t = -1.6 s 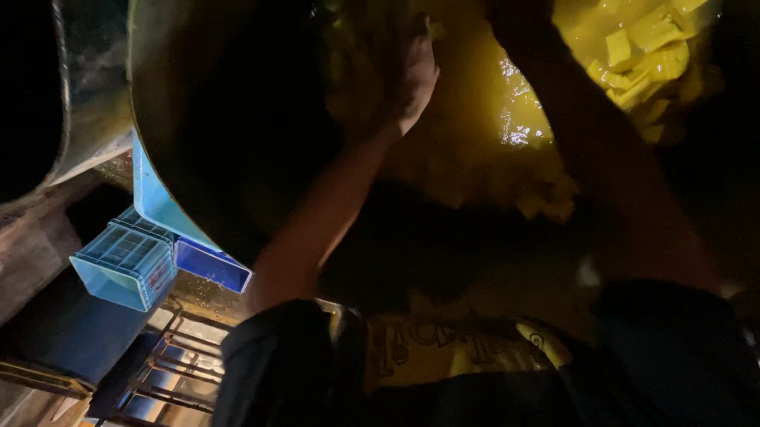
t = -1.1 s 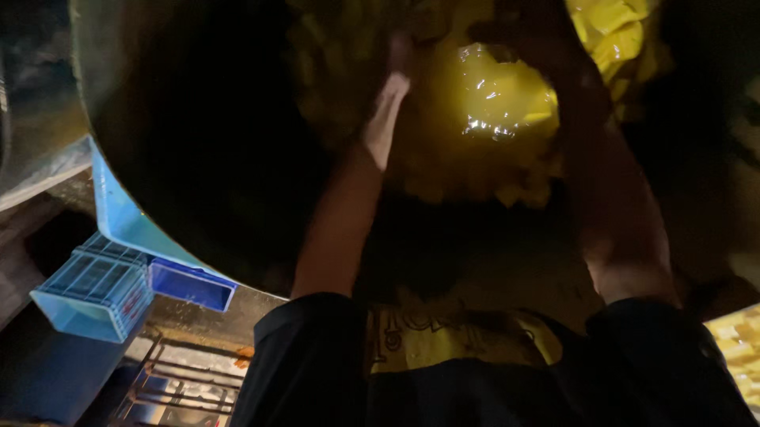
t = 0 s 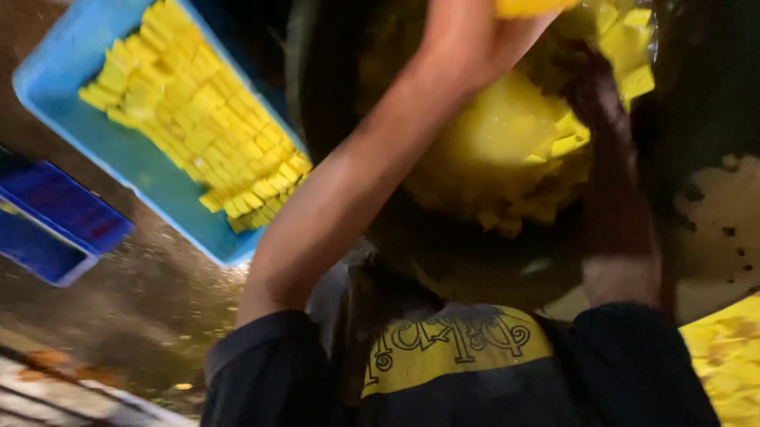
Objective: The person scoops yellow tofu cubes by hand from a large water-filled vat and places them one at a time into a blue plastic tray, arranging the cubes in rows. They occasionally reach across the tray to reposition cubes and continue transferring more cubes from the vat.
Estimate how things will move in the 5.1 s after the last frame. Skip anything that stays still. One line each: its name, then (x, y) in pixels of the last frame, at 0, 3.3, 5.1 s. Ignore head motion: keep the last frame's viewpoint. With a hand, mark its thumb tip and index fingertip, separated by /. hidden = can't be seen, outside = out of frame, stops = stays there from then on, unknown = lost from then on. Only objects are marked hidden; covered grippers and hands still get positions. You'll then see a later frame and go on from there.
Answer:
right hand: (557, 77)/(552, 50) (528, 93)/(538, 89) (379, 108)/(385, 80)

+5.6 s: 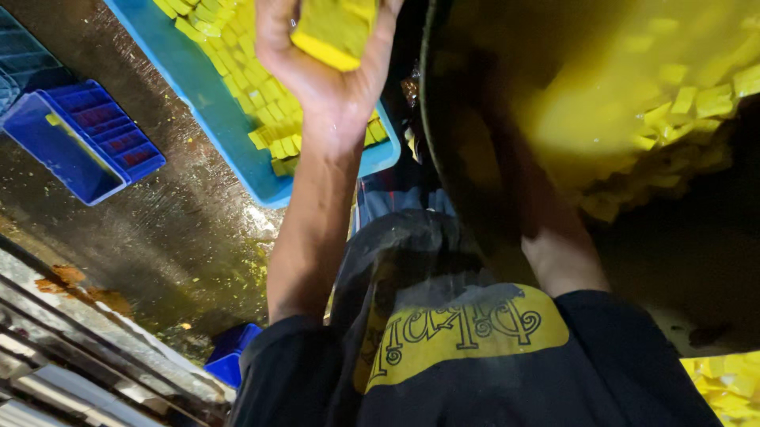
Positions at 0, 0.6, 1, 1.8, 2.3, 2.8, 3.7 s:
handful of yellow tofu cubes: (335, 31) (377, 88) (329, 131) (310, 134) hidden hidden hidden
left hand: (316, 2)/outside (354, 60)/(379, 12) (312, 92)/(354, 64) (334, 162)/(316, 147) (317, 135)/(285, 119) unknown
right hand: (475, 74)/(491, 48) (364, 136)/(373, 100) (315, 178)/(285, 93) (302, 137)/(308, 99) (314, 182)/(306, 137) (503, 168)/(511, 160) (585, 16)/(597, 30)

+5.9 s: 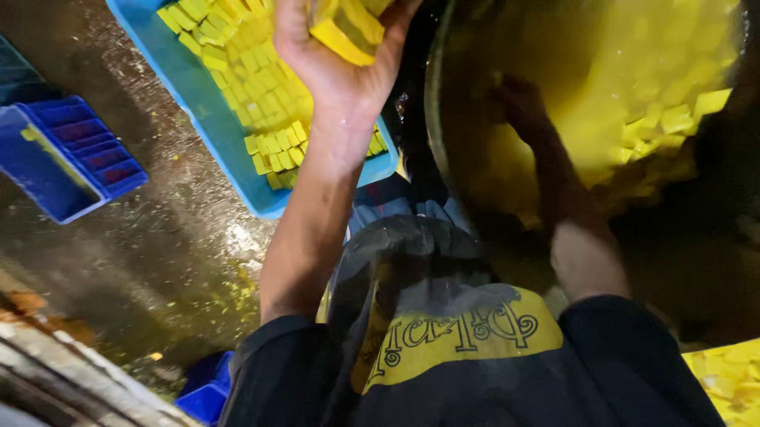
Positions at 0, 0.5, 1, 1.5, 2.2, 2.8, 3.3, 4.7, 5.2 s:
handful of yellow tofu cubes: (349, 26) (407, 93) (343, 131) (358, 112) hidden hidden hidden hidden hidden
left hand: outside (378, 55)/(401, 20) (321, 96)/(358, 91) (342, 104)/(343, 80) (591, 130)/(616, 112) (480, 150)/(493, 138) (531, 103)/(541, 85) (570, 2)/outside unknown
right hand: (490, 87)/(493, 79) (407, 127)/(418, 91) (322, 145)/(318, 105) (343, 95)/(353, 73) (574, 147)/(585, 137) (529, 159)/(532, 159) unknown

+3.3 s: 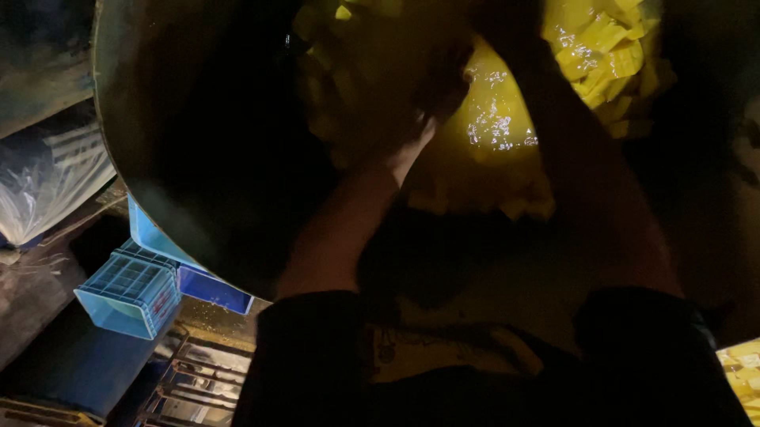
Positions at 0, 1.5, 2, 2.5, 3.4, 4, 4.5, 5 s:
handful of yellow tofu cubes: hidden outside (318, 76) (225, 199) (262, 252) (271, 222) hidden hidden
left hand: (467, 59)/(466, 35) outside unknown

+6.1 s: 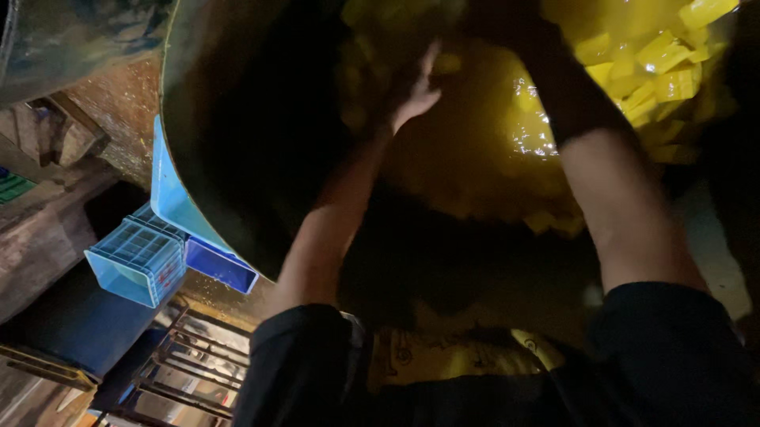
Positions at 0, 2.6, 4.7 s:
left hand: (438, 55)/(433, 58) (182, 194)/(176, 178) unknown
right hand: (442, 28)/(459, 19) (401, 135)/(396, 102) (558, 148)/(599, 110)

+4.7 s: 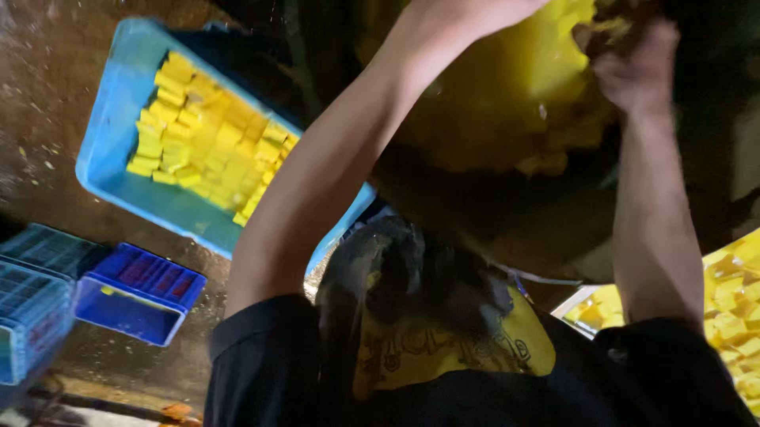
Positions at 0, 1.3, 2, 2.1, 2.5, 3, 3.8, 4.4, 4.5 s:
handful of yellow tofu cubes: hidden outside outside outside outside outside (271, 127) (244, 152) (256, 164)

